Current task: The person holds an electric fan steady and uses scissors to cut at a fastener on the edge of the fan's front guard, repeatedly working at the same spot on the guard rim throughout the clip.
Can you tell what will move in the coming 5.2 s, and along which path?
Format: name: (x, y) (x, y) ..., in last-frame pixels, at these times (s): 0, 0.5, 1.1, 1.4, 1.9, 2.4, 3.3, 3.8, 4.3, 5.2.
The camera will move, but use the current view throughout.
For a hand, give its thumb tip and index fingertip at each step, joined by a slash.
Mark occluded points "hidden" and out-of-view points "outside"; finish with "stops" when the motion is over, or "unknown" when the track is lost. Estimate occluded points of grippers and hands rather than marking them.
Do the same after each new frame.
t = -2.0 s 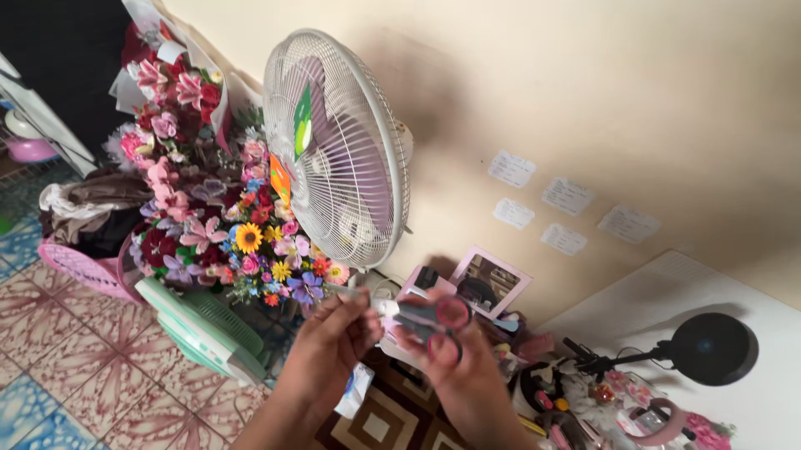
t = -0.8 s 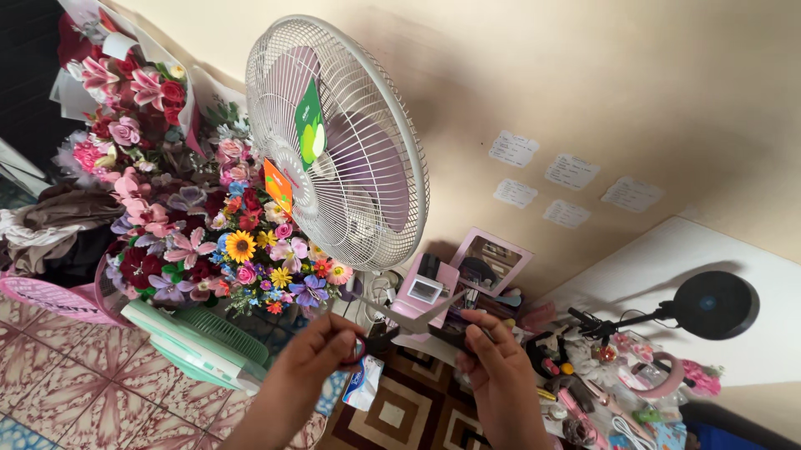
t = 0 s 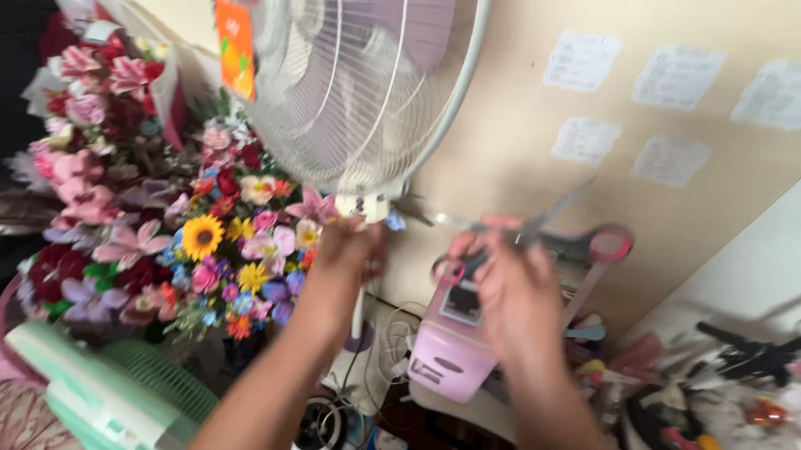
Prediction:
black and pink scissors: (528, 235) (554, 163) (507, 138) (508, 151) (517, 153) (521, 170) (490, 197) (480, 211) (480, 205) (468, 181)
left hand: (370, 234)/(373, 231) (385, 163)/(418, 170) (372, 194)/(389, 194) (385, 190)/(396, 194) (398, 205)/(404, 211) (386, 210)/(401, 213) (390, 216)/(402, 222) (394, 216)/(407, 221) (391, 212)/(401, 218) (391, 210)/(404, 216)
right hand: (497, 232)/(488, 220) (527, 158)/(515, 159) (496, 149)/(477, 162) (503, 155)/(481, 166) (503, 156)/(485, 161) (500, 173)/(485, 178) (460, 200)/(453, 202) (449, 205)/(446, 206) (446, 198)/(443, 202) (453, 195)/(443, 182)

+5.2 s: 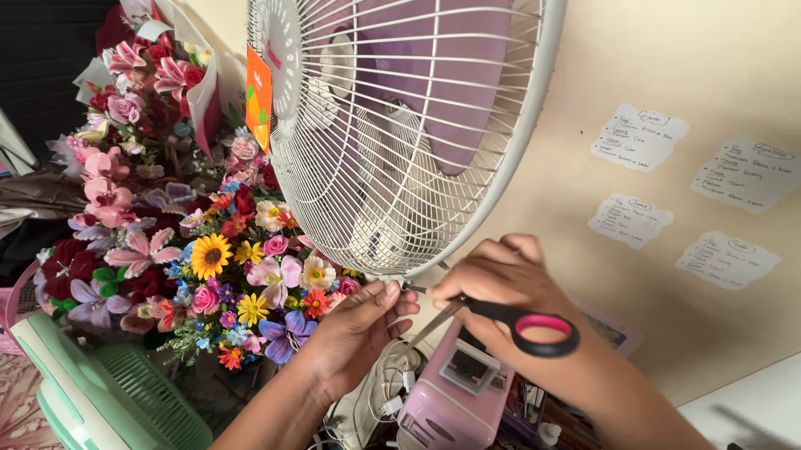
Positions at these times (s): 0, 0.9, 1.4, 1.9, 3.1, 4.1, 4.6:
black and pink scissors: (472, 304) (468, 309) (472, 325) (488, 297) (487, 315) (544, 374) (490, 329)
right hand: (453, 313)/(443, 301) (430, 292)/(448, 298) (426, 311)/(451, 299) (440, 286)/(457, 294) (457, 292)/(457, 293) (502, 341)/(499, 329) (445, 319)/(454, 302)

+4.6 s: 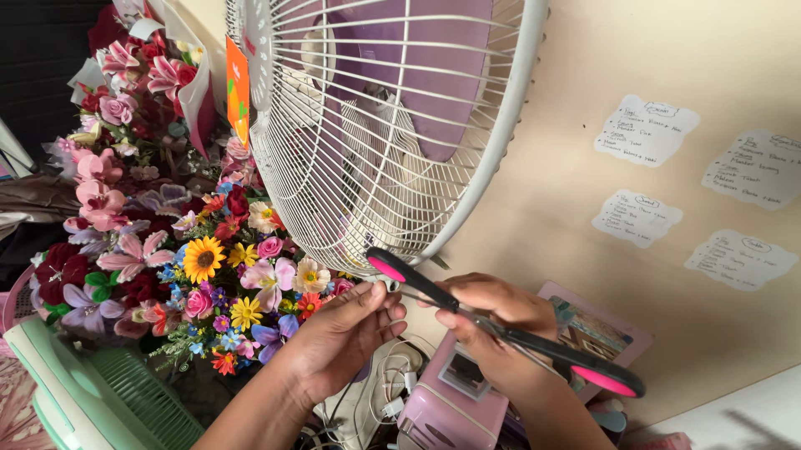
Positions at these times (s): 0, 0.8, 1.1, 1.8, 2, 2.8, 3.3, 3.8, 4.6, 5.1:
black and pink scissors: (488, 325) (468, 299) (459, 282) (444, 302) (474, 265) (475, 276) (467, 286) (466, 279) (456, 272) (539, 303)
left hand: (376, 285)/(395, 291) (379, 287)/(393, 288) (377, 288)/(391, 288) (375, 285)/(389, 286) (378, 281)/(392, 290) (380, 279)/(393, 288) (379, 277)/(392, 284) (389, 279)/(398, 284) stops
right hand: (443, 315)/(451, 297) (428, 306)/(433, 283) (429, 297)/(420, 273) (422, 307)/(424, 295) (444, 279)/(427, 282) (429, 281)/(441, 280) (431, 293)/(431, 275) (430, 282)/(441, 270) (427, 275)/(441, 258) (519, 291)/(495, 299)

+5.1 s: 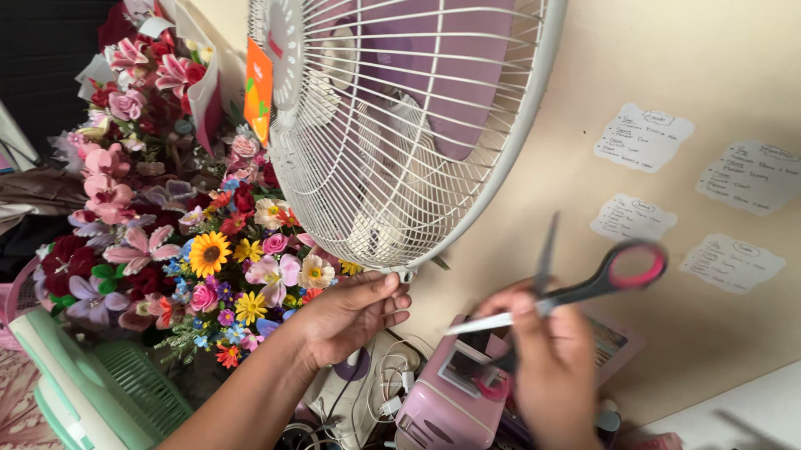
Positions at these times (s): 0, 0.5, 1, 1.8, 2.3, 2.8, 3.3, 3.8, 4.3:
black and pink scissors: (541, 307) (498, 312) (486, 299) (499, 287) (506, 330) (493, 282) (483, 283) (482, 281) (485, 271)
left hand: (390, 277)/(398, 284) (388, 280)/(397, 289) (389, 280)/(398, 290) (388, 274)/(397, 282) (390, 278)/(398, 285) (398, 279)/(405, 289) (399, 278)/(409, 280) (397, 277)/(406, 282) (399, 274)/(413, 276)
right hand: (521, 296)/(498, 303) (466, 304)/(481, 309) (458, 296)/(465, 296) (494, 302)/(487, 294) (487, 333)/(487, 325) (470, 289)/(484, 271) (498, 304)/(478, 285) (499, 313)/(474, 295) (488, 291)/(477, 272)

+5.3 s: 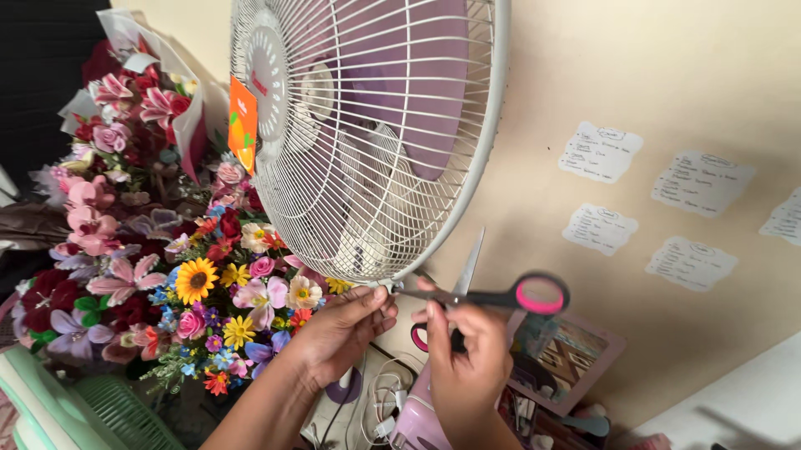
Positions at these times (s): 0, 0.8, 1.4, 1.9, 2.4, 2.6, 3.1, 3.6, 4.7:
black and pink scissors: (461, 300) (449, 301) (462, 281) (460, 299) (469, 319) (462, 336) (484, 354) (541, 334) (520, 309)
right hand: (429, 309)/(451, 304) (430, 316)/(415, 296) (423, 287)/(441, 273) (426, 291)/(439, 276) (431, 313)/(456, 285) (429, 325)/(460, 307) (452, 334)/(480, 324) (500, 329)/(497, 327) (492, 296)/(482, 309)

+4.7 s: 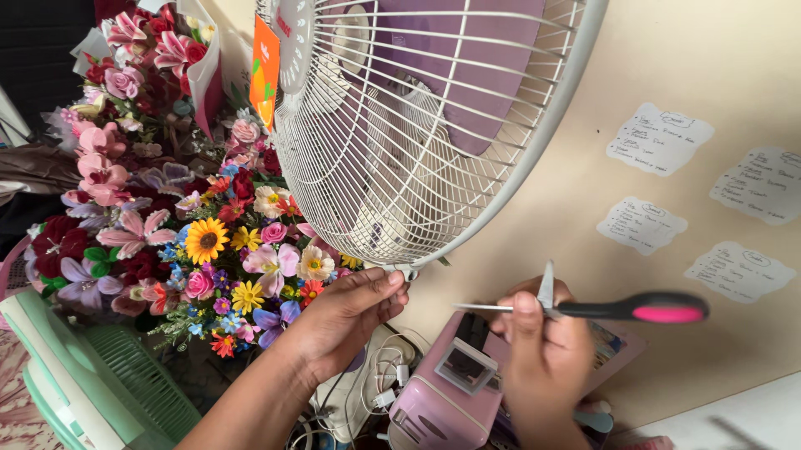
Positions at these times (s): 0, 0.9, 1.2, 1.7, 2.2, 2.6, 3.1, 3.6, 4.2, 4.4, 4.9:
black and pink scissors: (551, 309) (502, 276) (487, 269) (486, 271) (487, 292) (488, 272) (480, 278) (474, 303) (520, 389) (534, 394) (511, 365)
left hand: (393, 275)/(402, 285) (396, 279)/(407, 283) (399, 277)/(409, 278) (402, 270)/(408, 278) (401, 270)/(405, 279) (398, 267)/(403, 276) (393, 266)/(404, 273) (386, 263)/(399, 273) (383, 342)/(388, 326) (446, 386)/(443, 361) (444, 403)/(428, 333)
right hand: (522, 292)/(507, 303) (467, 265)/(480, 274) (458, 269)/(481, 275) (446, 274)/(484, 281) (440, 282)/(470, 286) (450, 271)/(474, 268) (476, 290)/(457, 275) (482, 293)/(450, 287) (482, 403)/(486, 353) outside/(483, 378) (553, 413)/(447, 351)

